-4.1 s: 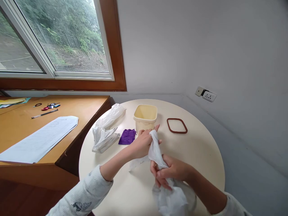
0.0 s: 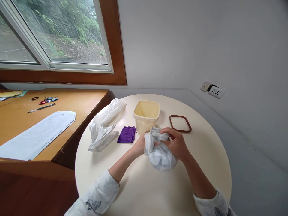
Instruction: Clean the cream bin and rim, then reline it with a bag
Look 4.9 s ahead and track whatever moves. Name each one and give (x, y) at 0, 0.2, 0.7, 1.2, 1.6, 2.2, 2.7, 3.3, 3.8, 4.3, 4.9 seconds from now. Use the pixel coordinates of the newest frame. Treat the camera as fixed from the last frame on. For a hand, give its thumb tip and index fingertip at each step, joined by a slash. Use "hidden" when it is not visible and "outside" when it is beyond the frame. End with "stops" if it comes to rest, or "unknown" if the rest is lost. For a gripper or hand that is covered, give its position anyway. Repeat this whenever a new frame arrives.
crumpled white trash bag: (160, 151) (157, 152) (156, 151) (152, 140) (155, 143) (160, 142) (152, 138) (152, 145) (153, 146) (179, 94) (169, 102)
right hand: (161, 139)/(159, 135) (159, 144)/(151, 141) (162, 143)/(152, 143) (147, 144)/(152, 145) (159, 140)/(159, 140) (166, 135)/(164, 134) (160, 138)/(158, 134) (154, 142)/(155, 135) (159, 142)/(158, 141) (182, 92)/(182, 92) (171, 101)/(171, 101)

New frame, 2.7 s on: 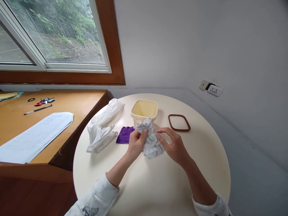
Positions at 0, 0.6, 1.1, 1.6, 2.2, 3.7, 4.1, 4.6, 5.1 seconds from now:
crumpled white trash bag: (150, 139) (151, 145) (152, 146) (177, 93) (167, 101) (169, 103) stops
purple cloth: (124, 135) (124, 135) (124, 135) (124, 135) (124, 135) (124, 135) (124, 135) (131, 135) (131, 138)
left hand: (147, 129)/(147, 135) (149, 133)/(155, 128) (143, 131)/(152, 127) (147, 134)/(148, 137) (149, 141)/(151, 143) (150, 147)/(153, 150) (136, 135)/(139, 135) (128, 135)/(134, 133) (128, 137)/(130, 129)
right hand: (158, 138)/(157, 134) (153, 142)/(153, 135) (158, 143)/(157, 141) (180, 92)/(181, 91) (169, 101)/(170, 100) (164, 134)/(160, 135) (164, 135)/(160, 136) stops

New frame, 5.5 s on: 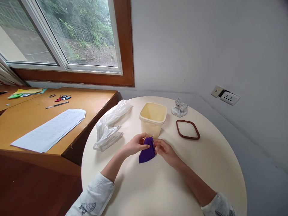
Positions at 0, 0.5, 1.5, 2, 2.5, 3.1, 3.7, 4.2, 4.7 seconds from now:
purple cloth: (147, 151) (156, 152) (166, 136) (164, 141) (163, 143) (179, 129) (146, 135) hidden hidden
cream plastic bin: (153, 118) (153, 118) (153, 118) (152, 121) (152, 123) (151, 126) (149, 126) (157, 130) (155, 131)
left hand: (150, 146)/(151, 142) (155, 143)/(153, 141) (136, 126)/(139, 118) (134, 127)/(140, 124) unknown
right hand: (155, 147)/(153, 143) (155, 151)/(153, 149) (168, 135)/(166, 131) (166, 140)/(163, 136) (164, 142)/(162, 139) (179, 129)/(178, 125) (157, 123)/(150, 120) unknown

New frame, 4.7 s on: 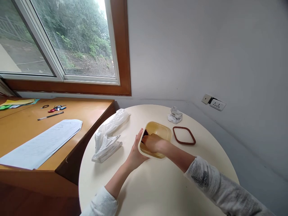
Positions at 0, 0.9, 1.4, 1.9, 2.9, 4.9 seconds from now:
purple cloth: hidden (146, 130) (149, 132) (144, 139) (148, 147) (154, 152)
cream plastic bin: (155, 139) (152, 138) (152, 137) (154, 136) (154, 136) (160, 144)
left hand: (155, 158)/(143, 130) (154, 153)/(140, 130) (155, 153)/(140, 130) (154, 151)/(140, 130) (153, 152)/(135, 131) (152, 154)/(149, 137)

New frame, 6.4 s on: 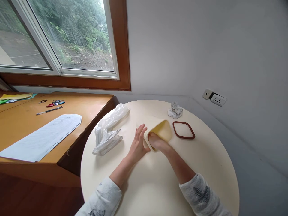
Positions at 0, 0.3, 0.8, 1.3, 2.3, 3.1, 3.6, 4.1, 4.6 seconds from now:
purple cloth: hidden (149, 138) (146, 146) (148, 143) (154, 147) (152, 136) (158, 146) (156, 144) (154, 142)
cream plastic bin: (155, 134) (155, 131) (154, 134) (156, 137) (158, 139) (159, 139) (156, 136) (154, 134) (155, 130)
left hand: (152, 145)/(147, 127) (150, 144)/(141, 124) (152, 147)/(139, 124) (154, 151)/(144, 127) (155, 152)/(146, 127) (155, 149)/(148, 127) (153, 150)/(144, 124) (152, 149)/(138, 122) (150, 143)/(142, 123)
right hand: (147, 136)/(144, 132) (150, 139)/(148, 148) (149, 149)/(148, 155) (148, 145)/(146, 147) (161, 155)/(159, 160) (155, 142)/(155, 145) (166, 152)/(155, 146) (165, 146)/(154, 143) (160, 146)/(152, 140)

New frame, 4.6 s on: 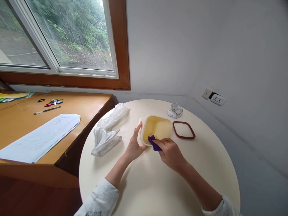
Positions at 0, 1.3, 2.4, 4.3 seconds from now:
cream plastic bin: (155, 131) (156, 130) (157, 133) (159, 136)
left hand: (150, 143)/(142, 123) (151, 146)/(141, 123) (153, 148)/(143, 126) (155, 151)/(145, 127)
right hand: (160, 146)/(152, 141) (151, 145)/(147, 138) (154, 150)/(151, 154) unknown

